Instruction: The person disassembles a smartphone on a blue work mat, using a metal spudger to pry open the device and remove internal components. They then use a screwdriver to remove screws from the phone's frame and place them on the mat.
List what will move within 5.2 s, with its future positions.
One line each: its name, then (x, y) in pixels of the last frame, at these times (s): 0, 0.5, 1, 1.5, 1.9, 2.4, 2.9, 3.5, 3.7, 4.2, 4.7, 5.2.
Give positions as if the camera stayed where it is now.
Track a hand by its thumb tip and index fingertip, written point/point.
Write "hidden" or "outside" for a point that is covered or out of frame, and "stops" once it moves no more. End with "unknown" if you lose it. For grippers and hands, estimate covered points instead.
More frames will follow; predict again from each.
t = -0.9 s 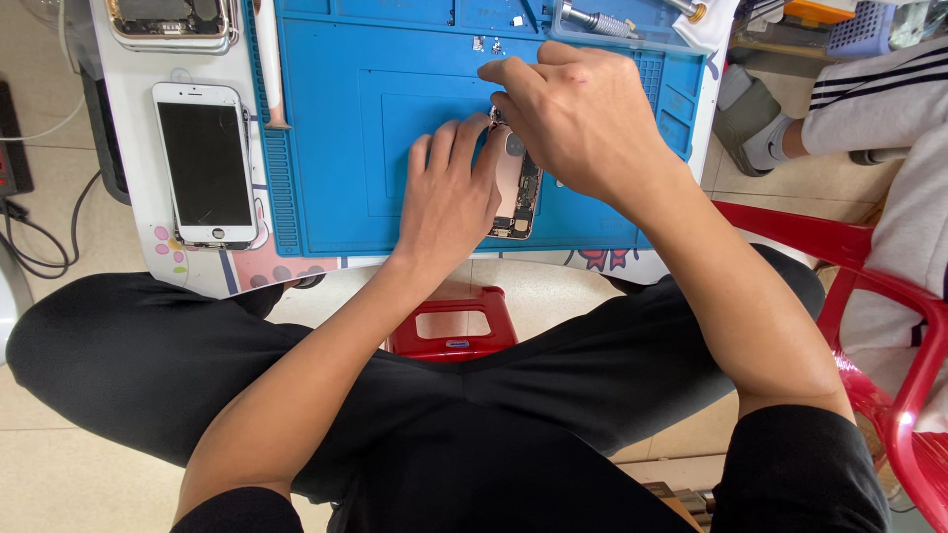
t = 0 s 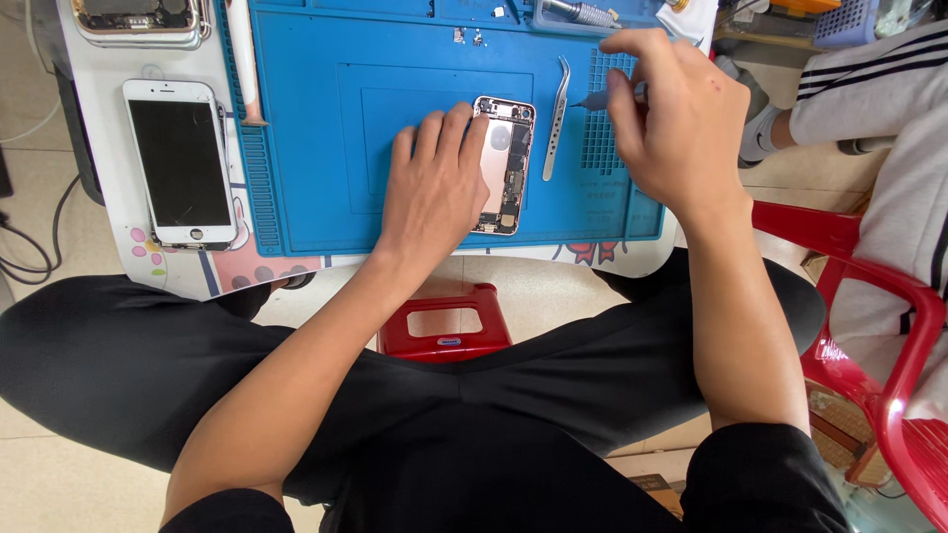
silver precision screwdriver: (610, 98) (630, 103) (645, 97) (590, 94) (536, 96) (505, 100) (503, 102) (503, 104) (503, 97) (482, 91) stops
opened smartphone chassis: (501, 166) (499, 165) (498, 169) (491, 167) (466, 162) stops
left hand: (469, 164)/(481, 120) (506, 185)/(490, 120) (496, 148)/(498, 88) (480, 112)/(474, 91) (459, 123)/(446, 88) (445, 122)/(445, 99) (452, 165)/(443, 130) (460, 169)/(446, 128) (460, 172)/(449, 125) (463, 172)/(450, 119) stops
right hand: (620, 73)/(612, 51) (590, 92)/(598, 101) (607, 80)/(614, 96) (542, 88)/(558, 96) (496, 92)/(505, 104) (468, 102)/(480, 102) (465, 105)/(477, 103) (464, 102)/(477, 102) (462, 102)/(476, 101) (448, 108)/(470, 47) (456, 81)/(469, 69) (466, 92)/(474, 87)

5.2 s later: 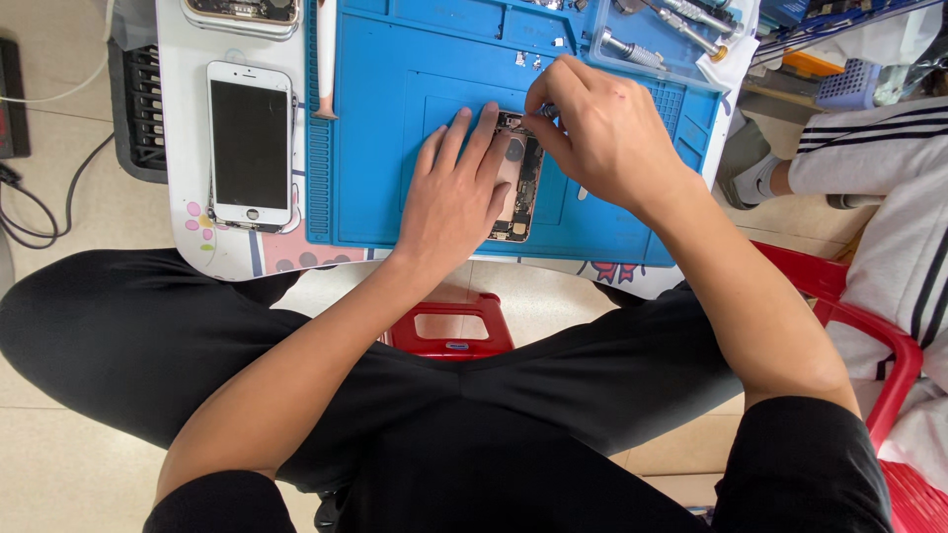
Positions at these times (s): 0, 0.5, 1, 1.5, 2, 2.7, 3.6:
silver precision screwdriver: (547, 111) hidden hidden hidden (527, 125) (528, 126) (695, 31)
right hand: (533, 110)/(543, 106) (539, 114)/(529, 100) (548, 112)/(538, 98) (542, 103)/(536, 95) (552, 109)/(536, 96) (552, 109)/(537, 97) (708, 25)/(706, 37)

